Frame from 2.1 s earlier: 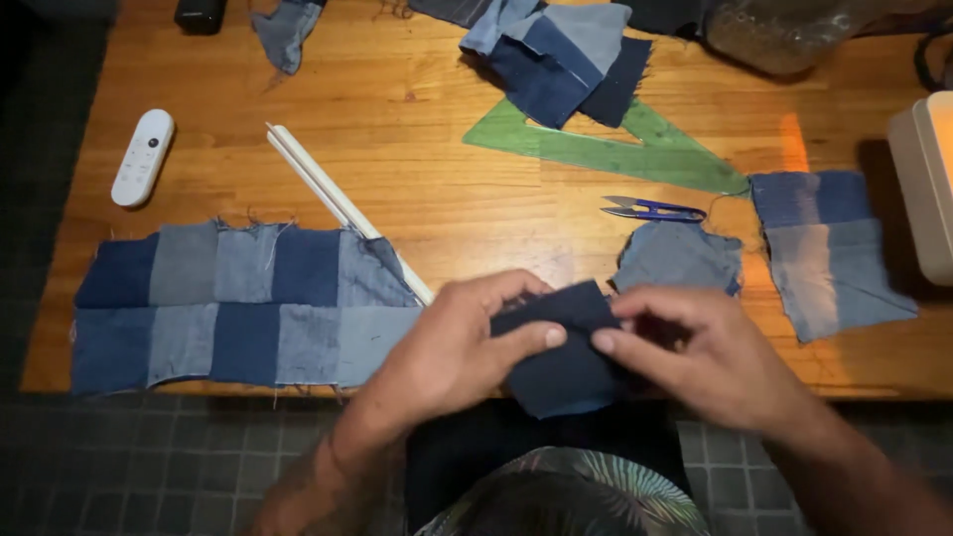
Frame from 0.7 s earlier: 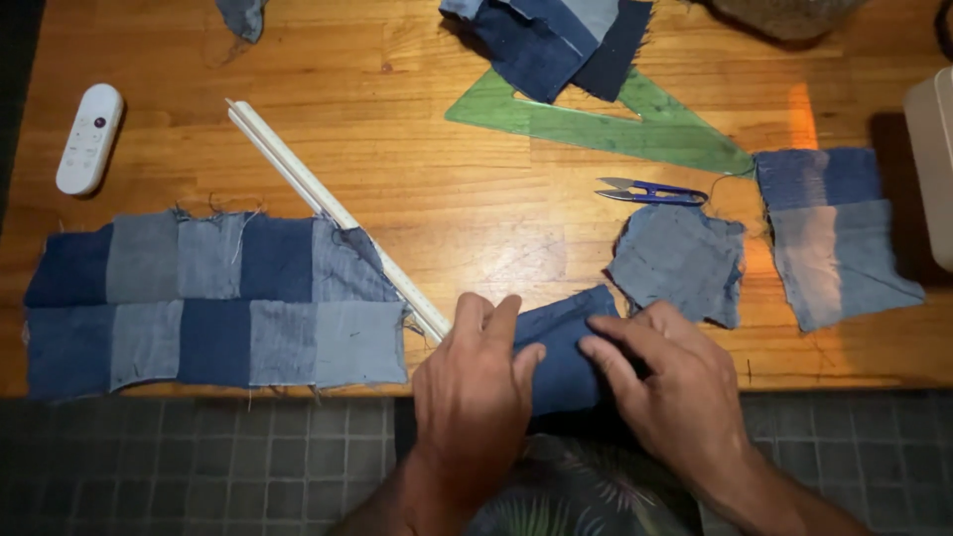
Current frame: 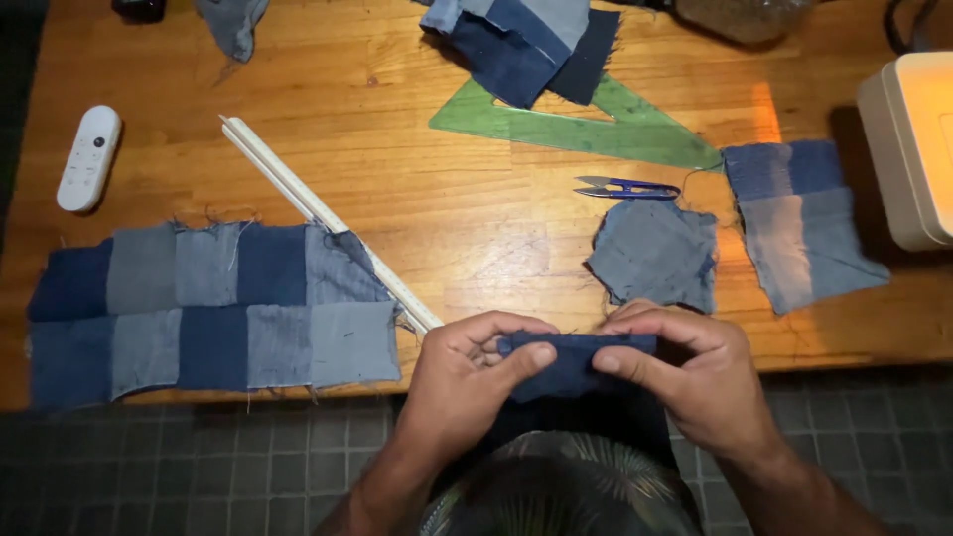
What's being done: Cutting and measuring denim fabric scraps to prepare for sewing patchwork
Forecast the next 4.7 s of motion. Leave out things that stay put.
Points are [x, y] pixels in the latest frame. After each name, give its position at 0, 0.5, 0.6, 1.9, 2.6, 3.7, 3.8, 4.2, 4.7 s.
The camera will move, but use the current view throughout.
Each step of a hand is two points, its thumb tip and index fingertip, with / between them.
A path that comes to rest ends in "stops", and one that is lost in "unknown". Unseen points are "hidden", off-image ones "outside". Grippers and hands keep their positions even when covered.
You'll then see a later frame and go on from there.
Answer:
dark blue denim squares: [573, 365] [584, 359] [587, 362] [595, 354] [596, 360] [605, 359] [607, 353] [594, 349] [585, 352]
left hand: [552, 351]/[552, 337] [563, 360]/[561, 325] [567, 353]/[564, 315] [541, 330]/[546, 277] [565, 339]/[556, 280] [582, 373]/[565, 358] [569, 351]/[549, 361] [547, 325]/[545, 332] [553, 334]/[524, 335]
right hand: [596, 359]/[604, 348] [625, 334]/[625, 331] [631, 332]/[636, 324] [641, 348]/[651, 327] [648, 334]/[647, 326] [662, 336]/[665, 328] [661, 338]/[666, 327] [662, 337]/[664, 333] [657, 336]/[656, 307]

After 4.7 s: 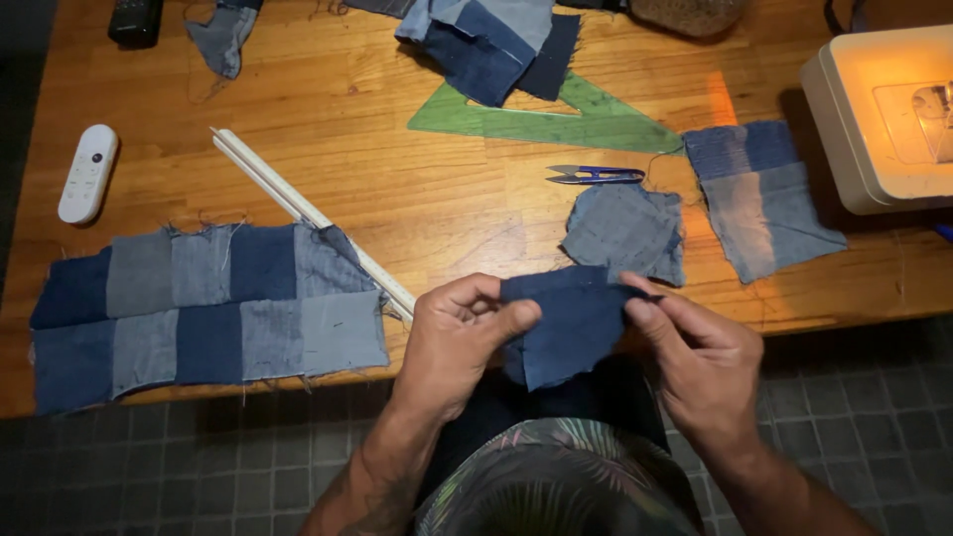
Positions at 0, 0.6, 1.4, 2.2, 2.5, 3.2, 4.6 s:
dark blue denim squares: [566, 325] [564, 361] [564, 352] [567, 387] [590, 371] [649, 351] [543, 314]
left hand: [535, 309]/[508, 312] [536, 309]/[559, 327] [535, 317]/[553, 314] [582, 336]/[561, 358] [601, 340]/[594, 336] [656, 304]/[651, 308] [531, 273]/[530, 269]
right hand: [632, 304]/[631, 278] [546, 348]/[544, 321] [592, 330]/[599, 320] [584, 361]/[588, 330] [632, 340]/[642, 334] [696, 329]/[695, 332] [585, 314]/[590, 311]

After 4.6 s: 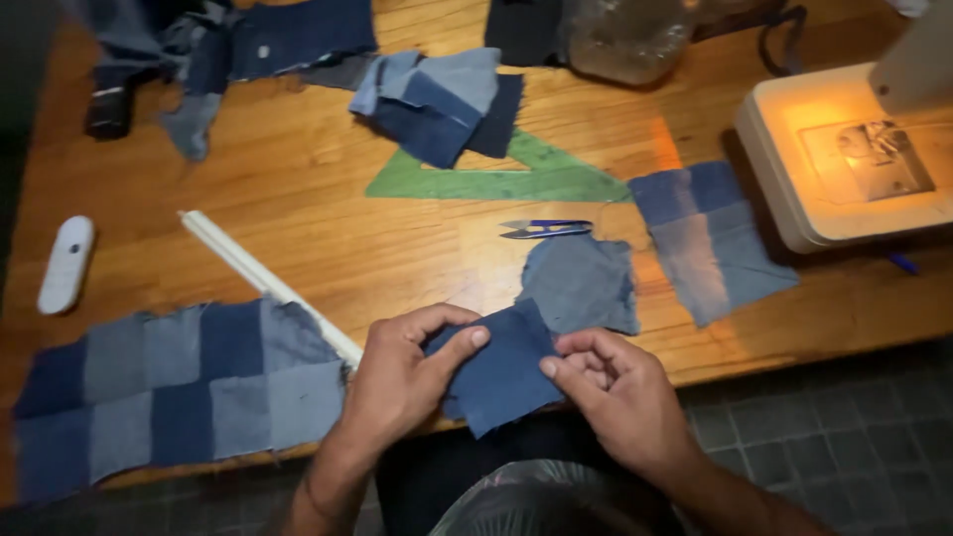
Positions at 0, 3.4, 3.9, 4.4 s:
dark blue denim squares: [503, 368] [760, 180] [902, 204] [902, 204]
left hand: [483, 333]/[485, 327] [668, 185]/[658, 159] outside/[875, 160] [941, 223]/[855, 133]

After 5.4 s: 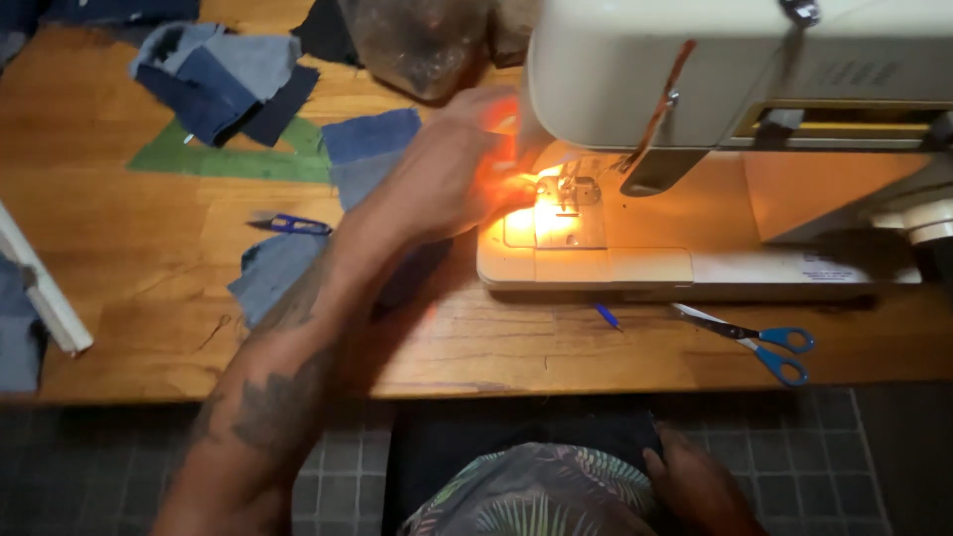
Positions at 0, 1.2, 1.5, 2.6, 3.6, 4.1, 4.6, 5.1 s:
dark blue denim squares: [405, 275] [405, 275] [389, 244] [298, 335] [499, 366] [527, 352] [562, 281] [545, 259]
two-tone blue and grey denim patch: [369, 152] [369, 152] [369, 152] [356, 241] [370, 251] stops
left hand: [523, 180]/[510, 143] [401, 117]/[405, 115] [384, 223]/[339, 227] [339, 286]/[326, 223] [482, 344]/[490, 338] [489, 303]/[505, 300] [532, 248]/[516, 257] [512, 216]/[491, 229]
right hand: [647, 450]/[650, 433] [643, 465]/[642, 420] [619, 468]/[616, 419] [447, 338]/[439, 267] [547, 329]/[544, 313] [564, 301]/[567, 288] [565, 238]/[614, 228] [564, 226]/[582, 221]

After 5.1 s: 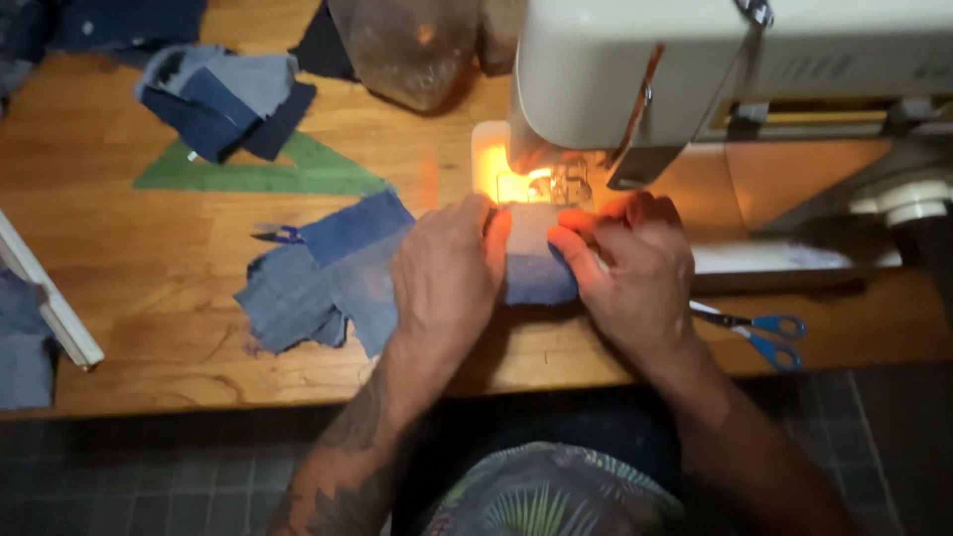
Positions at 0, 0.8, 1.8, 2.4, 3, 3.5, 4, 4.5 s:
dark blue denim squares: [536, 255] [545, 239] [537, 244] [530, 253] [518, 225] stops
left hand: [506, 219]/[486, 233] [510, 198]/[495, 190] [507, 201]/[491, 205] [487, 220]/[478, 224] [560, 255]/[565, 205] [558, 260]/[568, 206] [562, 287]/[565, 242] [550, 258]/[548, 250]
right hand: [556, 226]/[573, 221] [592, 246]/[572, 216] [588, 245]/[581, 235] [558, 259]/[568, 230] [643, 257]/[649, 254] [639, 256]/[653, 260] [641, 253]/[624, 255] [569, 280]/[582, 268]

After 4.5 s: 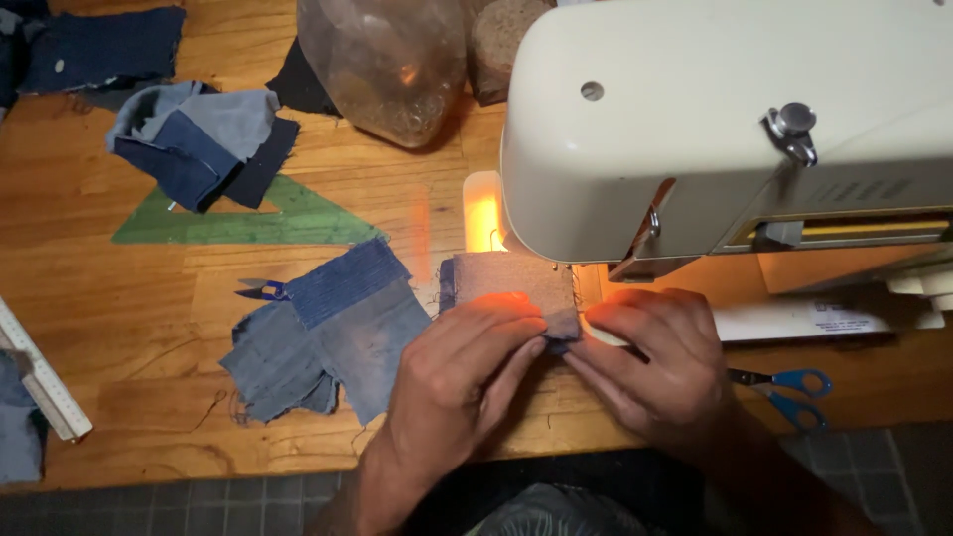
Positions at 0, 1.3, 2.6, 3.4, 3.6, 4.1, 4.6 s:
dark blue denim squares: [511, 301] [507, 309] [506, 295] [502, 268] [499, 258] [498, 248] [486, 231]
left hand: [541, 343]/[540, 332] [541, 376]/[540, 348] [531, 319]/[538, 274] [513, 313]/[530, 272] [522, 307]/[537, 284] [539, 343]/[543, 291] [536, 329]/[539, 270]
right hand: [565, 350]/[580, 339] [580, 359]/[582, 349] [552, 350]/[563, 331] [530, 376]/[568, 313] [531, 380]/[567, 309] [542, 372]/[572, 308] [547, 363]/[576, 318]

